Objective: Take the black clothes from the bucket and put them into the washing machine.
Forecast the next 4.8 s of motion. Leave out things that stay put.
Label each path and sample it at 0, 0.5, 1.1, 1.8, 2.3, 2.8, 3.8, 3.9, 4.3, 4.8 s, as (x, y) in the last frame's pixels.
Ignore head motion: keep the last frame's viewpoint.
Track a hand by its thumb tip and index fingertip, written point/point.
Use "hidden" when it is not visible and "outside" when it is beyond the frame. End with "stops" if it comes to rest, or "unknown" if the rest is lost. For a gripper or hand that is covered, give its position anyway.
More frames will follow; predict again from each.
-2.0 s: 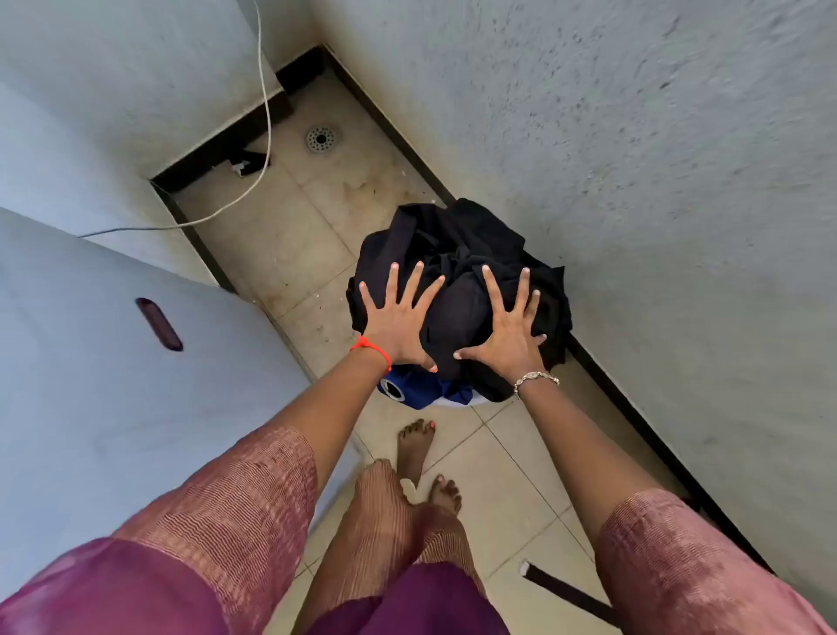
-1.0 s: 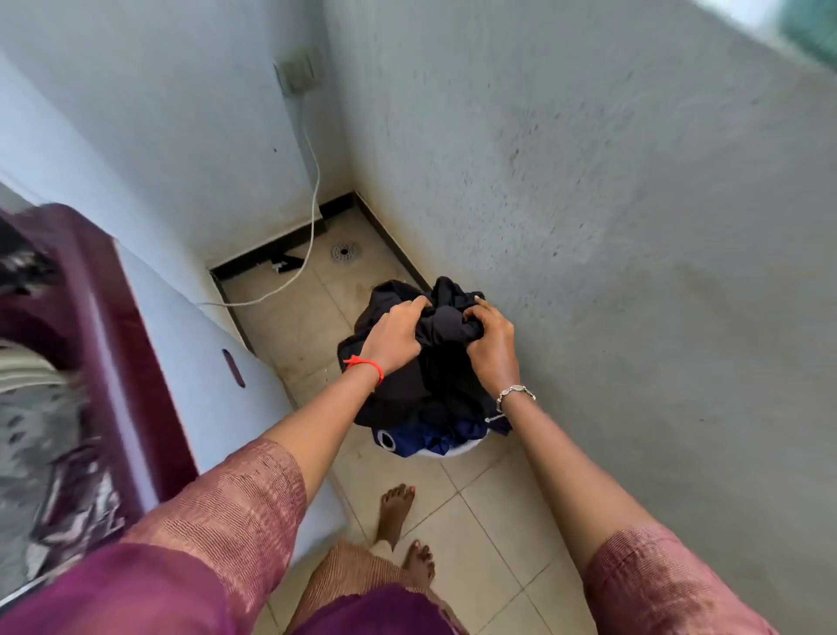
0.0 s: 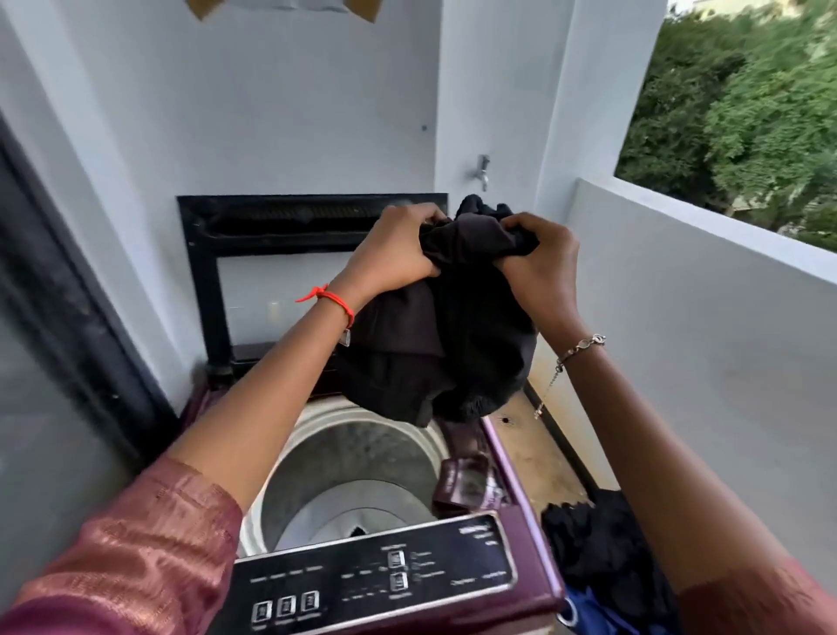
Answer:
black garment: (438, 321) (337, 402) (353, 524) (335, 488) stops
black long-sleeved garment: (604, 553) (604, 553) (604, 553) (604, 553) (604, 553) (604, 553) (626, 544) (626, 547) (640, 528) (683, 455)
left hand: (436, 270)/(444, 234) (324, 359)/(331, 328) (348, 503)/(339, 478) (424, 410)/(427, 402) (600, 448)/(601, 430) (641, 531)/(647, 487) (590, 567)/(611, 540) (585, 555)/(606, 542) (604, 527)/(623, 520) (638, 433)/(652, 427)
right hand: (505, 260)/(490, 234) (378, 335)/(362, 320) (384, 488)/(375, 475) (442, 409)/(435, 406) (620, 464)/(624, 450) (716, 569)/(747, 529) (638, 585)/(642, 539) (650, 584)/(638, 546) (678, 558)/(659, 534) (721, 450)/(697, 430)

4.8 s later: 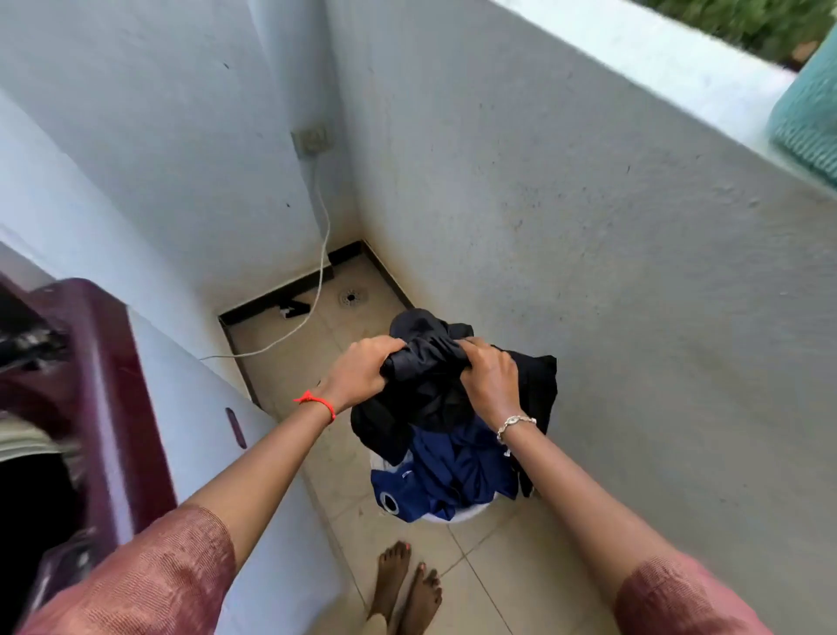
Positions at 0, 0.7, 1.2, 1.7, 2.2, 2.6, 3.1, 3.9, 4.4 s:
black long-sleeved garment: (438, 380) (142, 339) hidden outside outside outside outside hidden outside
left hand: (382, 370)/(404, 350) (50, 246)/(65, 212) unknown
right hand: (476, 365)/(455, 340) (264, 183)/(229, 178) unknown

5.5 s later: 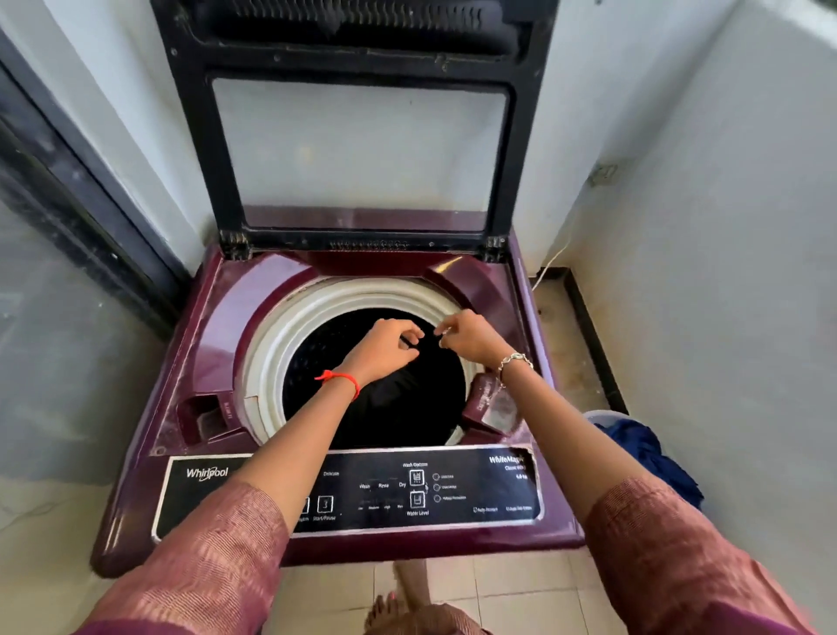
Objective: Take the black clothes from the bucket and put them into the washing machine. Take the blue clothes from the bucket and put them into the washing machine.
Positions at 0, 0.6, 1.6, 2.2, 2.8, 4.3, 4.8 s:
blue curtain with eyelets: (651, 458) (651, 458) (651, 458) (634, 479) (654, 478) (623, 483) (636, 485)
left hand: (416, 353)/(423, 340) (614, 406)/(622, 380) (644, 473)/(664, 431) (604, 478)/(632, 444) (652, 468)/(652, 463) (588, 493)/(613, 458) (608, 476)/(617, 463)
right hand: (448, 340)/(438, 336) (665, 419)/(657, 407) (674, 514)/(726, 491) (613, 487)/(664, 471) (671, 488)/(674, 459) (631, 509)/(645, 465) (664, 498)/(650, 486)

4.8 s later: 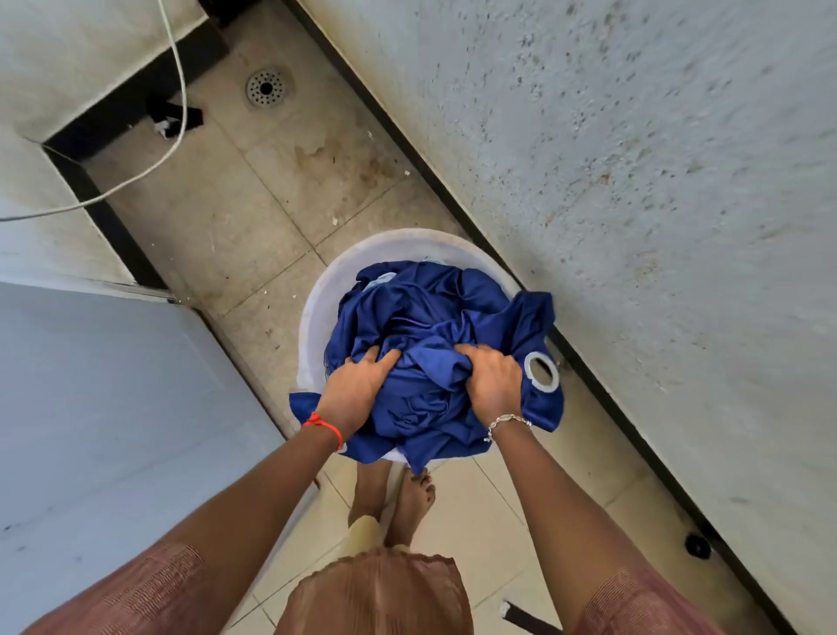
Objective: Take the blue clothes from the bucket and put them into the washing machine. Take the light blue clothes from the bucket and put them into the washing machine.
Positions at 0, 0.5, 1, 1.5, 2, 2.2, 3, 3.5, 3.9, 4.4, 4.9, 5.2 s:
blue curtain with eyelets: (429, 364) (438, 405) hidden hidden hidden hidden hidden outside outside outside stops
left hand: (380, 380)/(394, 339) (323, 461)/(393, 391) unknown
right hand: (479, 359)/(458, 344) (596, 453)/(533, 404) unknown

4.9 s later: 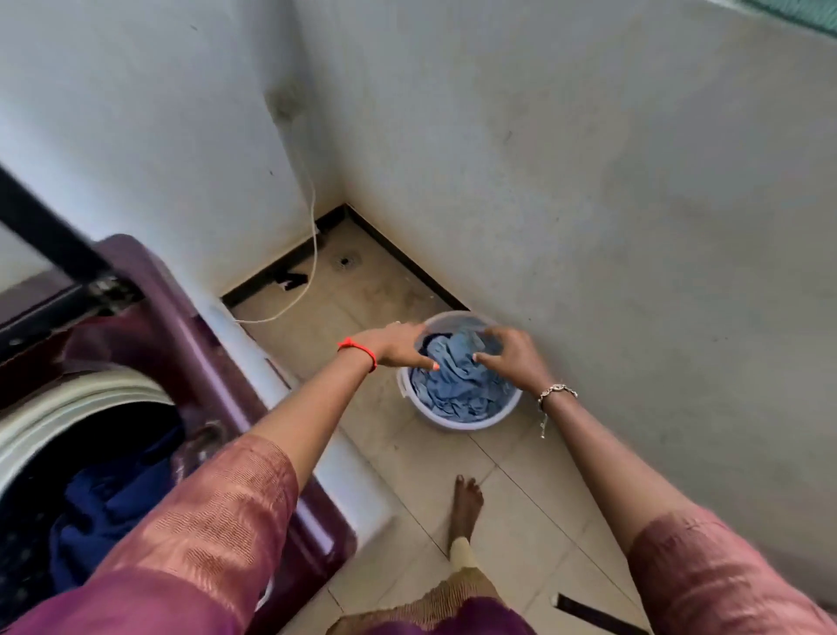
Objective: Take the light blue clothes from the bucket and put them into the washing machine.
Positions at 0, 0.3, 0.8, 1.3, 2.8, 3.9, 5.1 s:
light blue denim shirt: (458, 377) (458, 377) (458, 377) (462, 373) (371, 254) hidden (39, 567)
left hand: (442, 363)/(431, 326) (447, 375)/(447, 331) (431, 386)/(447, 338) (431, 372)/(460, 357) (307, 229)/(339, 185) unknown
right hand: (475, 357)/(482, 336) (495, 375)/(508, 337) (464, 381)/(485, 334) (481, 384)/(470, 357) (438, 198)/(383, 169) unknown

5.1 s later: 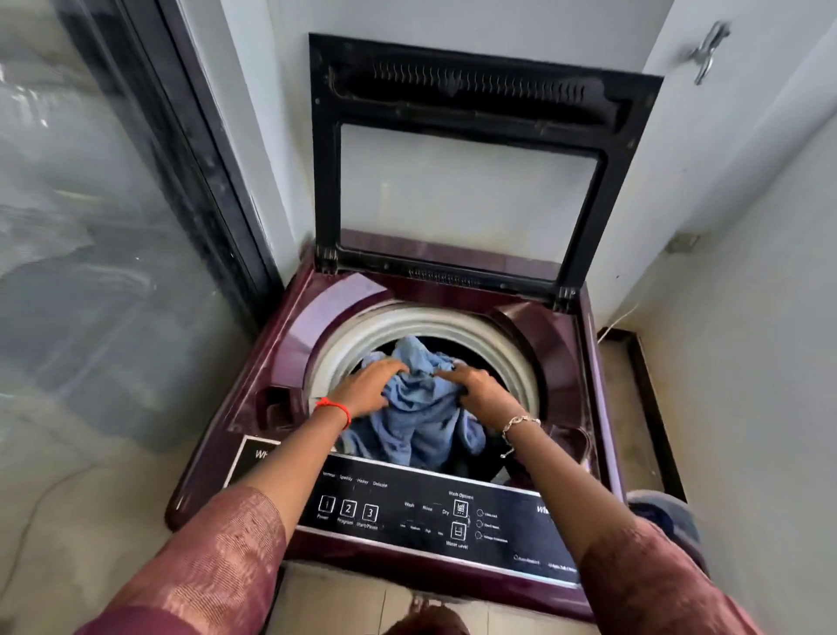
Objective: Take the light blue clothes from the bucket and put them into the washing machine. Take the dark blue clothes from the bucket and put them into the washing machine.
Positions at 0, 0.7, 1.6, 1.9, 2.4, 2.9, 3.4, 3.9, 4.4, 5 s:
light blue denim shirt: (416, 406) (435, 413) stops
dark blue satin cloth: (674, 526) (674, 526) (674, 526) (674, 526) (674, 526) (674, 526) (654, 560) (676, 565) (794, 582) outside
left hand: (380, 399)/(405, 373) (443, 421)/(448, 390) (775, 560)/(771, 514) (797, 591)/(796, 539) (681, 578)/(706, 543) (617, 563)/(664, 538) (608, 556)/(644, 544) (634, 543)/(644, 545) (716, 544)/(740, 551) (813, 470)/outside
right hand: (465, 399)/(436, 374) (480, 419)/(486, 390) (815, 586)/(804, 584) outside outside/(760, 616) (631, 600)/(677, 570) (623, 591)/(662, 565) (684, 603)/(674, 566) (819, 612)/(800, 574) outside

